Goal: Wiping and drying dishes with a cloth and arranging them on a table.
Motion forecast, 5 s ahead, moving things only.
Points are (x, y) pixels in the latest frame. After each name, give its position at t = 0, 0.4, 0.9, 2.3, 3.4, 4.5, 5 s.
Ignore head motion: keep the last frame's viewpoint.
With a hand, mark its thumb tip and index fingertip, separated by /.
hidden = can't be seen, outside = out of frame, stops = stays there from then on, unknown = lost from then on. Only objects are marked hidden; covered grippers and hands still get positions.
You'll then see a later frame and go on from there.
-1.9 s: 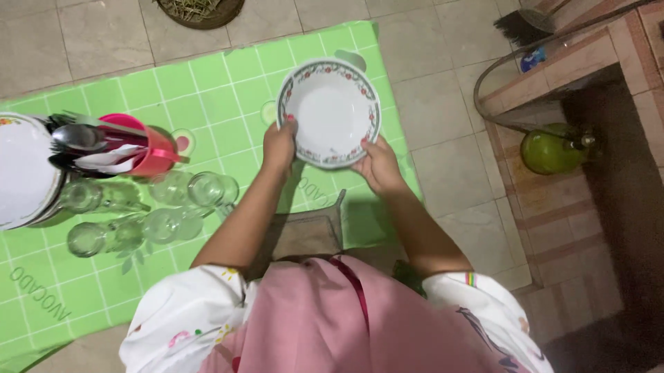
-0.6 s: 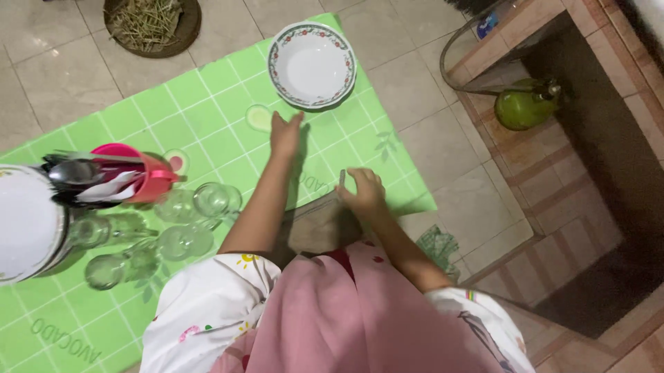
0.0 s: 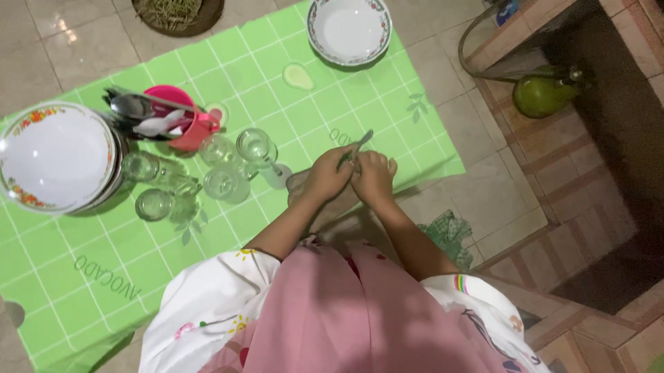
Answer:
white bowl with orange flower pattern: (56, 157) (56, 157) (56, 157) (26, 155) (72, 182) (317, 149) (335, 170)
grey-brown drying cloth: (327, 192) (327, 173) (338, 170) (338, 170) (326, 160) (293, 159) (321, 153)
left hand: (352, 162)/(351, 145) (336, 200)/(333, 185) (159, 203)/(158, 197) (22, 183)/outside outside/(36, 162) (253, 134)/(274, 133) (279, 152)/(303, 141)
right hand: (353, 172)/(355, 155) (352, 190)/(369, 162) (243, 197)/(245, 185) (65, 196)/(61, 191) (307, 199)/(301, 165) (305, 218)/(309, 155) (300, 173)/(325, 121)

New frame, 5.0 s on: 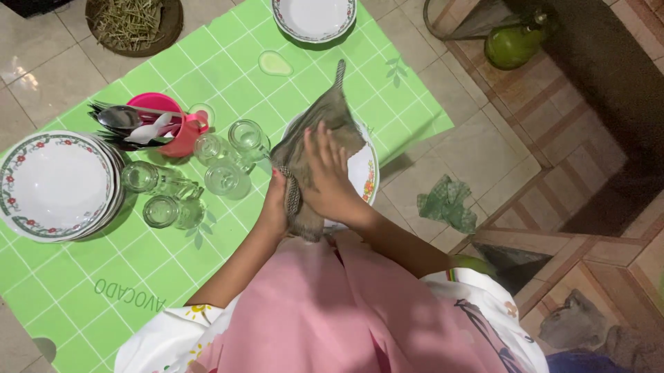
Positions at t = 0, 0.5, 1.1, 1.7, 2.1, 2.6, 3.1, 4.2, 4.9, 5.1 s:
white bowl with orange flower pattern: (337, 171) (313, 158) (318, 155) (317, 159) (319, 157) (300, 156) (313, 161) (301, 165) (297, 160) (297, 153)
grey-brown drying cloth: (316, 155) (346, 164) (299, 191) (339, 146) (297, 182) (334, 145) (289, 176) (311, 125) (323, 127) (320, 144)
left hand: (277, 165)/(298, 148) (258, 162)/(284, 146) (262, 169)/(285, 145) (265, 164)/(293, 147) (256, 168)/(279, 143) (240, 164)/(274, 144) (237, 170)/(268, 148) (242, 170)/(270, 149) (244, 165)/(272, 147) (243, 162)/(270, 142)
right hand: (302, 181)/(316, 124) (329, 178)/(334, 150) (285, 241)/(284, 158) (306, 177)/(312, 116) (272, 231)/(272, 150) (303, 187)/(313, 122) (296, 192)/(276, 163) (294, 175)/(284, 135) (303, 169)/(304, 127) (298, 192)/(302, 146)

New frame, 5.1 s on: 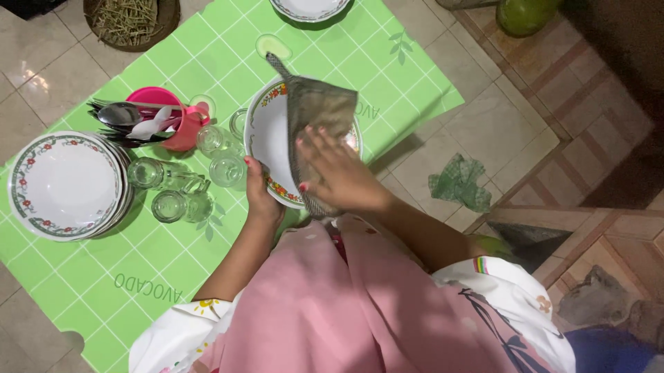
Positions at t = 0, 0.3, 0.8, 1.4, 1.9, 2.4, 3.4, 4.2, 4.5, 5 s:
white bowl with orange flower pattern: (298, 145) (315, 154) (282, 140) (331, 125) (310, 140) (270, 126) (309, 127) (266, 117) stops
grey-brown drying cloth: (321, 135) (311, 127) (327, 155) (367, 162) (375, 171) (350, 150) (274, 117) (263, 183) (314, 73) (260, 198)
left hand: (244, 158)/(270, 137) (257, 163)/(280, 140) (226, 159)/(253, 134) (273, 150)/(266, 138) (233, 141)/(259, 127) (192, 139)/(215, 119) (248, 149)/(261, 147) (187, 144)/(218, 125) (186, 150)/(210, 122) (182, 156)/(213, 126)
right hand: (302, 184)/(302, 138) (286, 183)/(284, 135) (309, 219)/(313, 164) (370, 148)/(370, 131) (386, 146)/(378, 134) (353, 130)/(343, 125) (274, 194)/(253, 144) (286, 214)/(272, 207) (335, 130)/(326, 97) (285, 234)/(265, 226)

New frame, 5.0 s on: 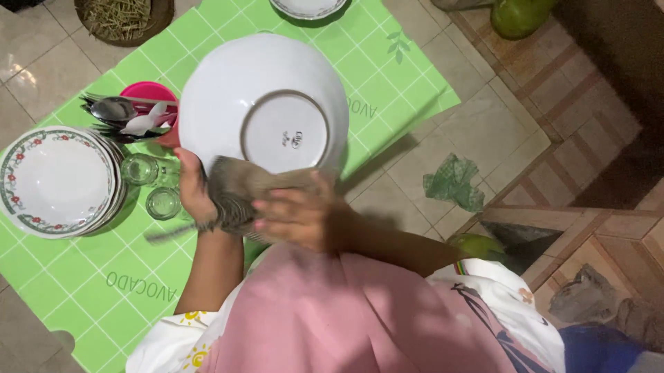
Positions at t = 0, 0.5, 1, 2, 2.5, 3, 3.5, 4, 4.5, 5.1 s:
white bowl with orange flower pattern: (264, 116) (277, 149) (286, 132) (281, 131) (293, 149) (278, 135) (311, 150) (296, 151) (305, 175) (310, 174)
grey-brown drying cloth: (257, 195) (301, 106) (259, 132) (288, 165) (289, 116) (353, 119) (375, 136) (362, 140) (363, 151) (371, 159)
left hand: (180, 150)/(211, 120) (213, 170)/(233, 151) (218, 167)/(237, 150) (218, 155)/(236, 143) (242, 163)/(260, 175) (205, 155)/(229, 136) (239, 159)/(274, 144) (244, 152)/(261, 152) (262, 171)/(280, 166) (268, 168)/(282, 168)
right hand: (283, 231)/(263, 222) (312, 153)/(304, 124) (272, 195)/(251, 178) (302, 210)/(297, 186) (295, 138)/(283, 100) (353, 108)/(346, 110) (381, 90)/(366, 92) (356, 102)/(344, 101) (353, 118)/(343, 113) (362, 129)/(348, 118)

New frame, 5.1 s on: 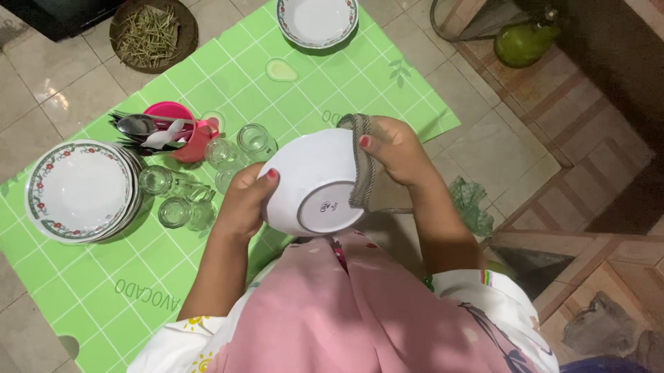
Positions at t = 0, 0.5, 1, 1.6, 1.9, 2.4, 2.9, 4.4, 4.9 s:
white bowl with orange flower pattern: (313, 182) (316, 179) (314, 187) (313, 188) (321, 173) (321, 170) (324, 184) (314, 167) (325, 189)
grey-brown drying cloth: (371, 169) (381, 168) (368, 170) (367, 181) (380, 171) (378, 171) (378, 180) (373, 185) (385, 189)
left hand: (273, 176)/(287, 177) (255, 187)/(289, 172) (269, 177)/(287, 176) (272, 181)/(285, 185) (259, 180)/(277, 170) (270, 167)/(287, 163) (301, 179)/(305, 184) (258, 162)/(273, 162) (291, 174)/(301, 174)
right hand: (362, 139)/(350, 130) (382, 131)/(367, 119) (379, 131)/(363, 126) (360, 142)/(362, 146) (392, 125)/(383, 141) (382, 134)/(377, 146) (369, 141)/(373, 150) (381, 139)/(371, 142) (375, 153)/(385, 160)

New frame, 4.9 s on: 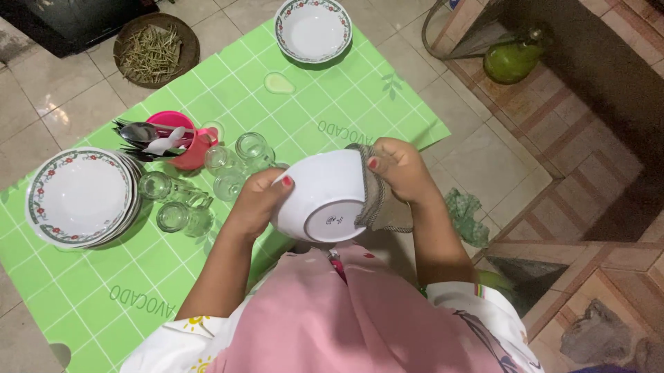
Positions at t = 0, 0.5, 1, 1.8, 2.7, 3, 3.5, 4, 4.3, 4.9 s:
white bowl with orange flower pattern: (323, 197) (324, 144) (326, 203) (302, 152) (315, 193) (309, 165) (329, 163) (310, 168) (329, 162) (324, 160)
grey-brown drying cloth: (381, 197) (368, 185) (380, 196) (352, 185) (374, 189) (366, 182) (299, 143) (348, 130) (354, 156) hidden
left hand: (289, 183)/(299, 183) (249, 152)/(272, 141) (267, 168)/(307, 178) (229, 168)/(251, 150) (268, 194)/(284, 186) (239, 182)/(264, 162) (278, 182)/(289, 174) (274, 175)/(289, 166) (327, 193)/(323, 178) (344, 221)/(344, 193)
right hand: (371, 161)/(380, 168) (401, 140)/(391, 133) (371, 151)/(372, 159) (373, 147)/(360, 137) (377, 151)/(374, 155) (388, 160)/(387, 146) (299, 202)/(284, 176) (358, 164)/(355, 139) (366, 169)/(335, 165) (373, 181)/(350, 166)

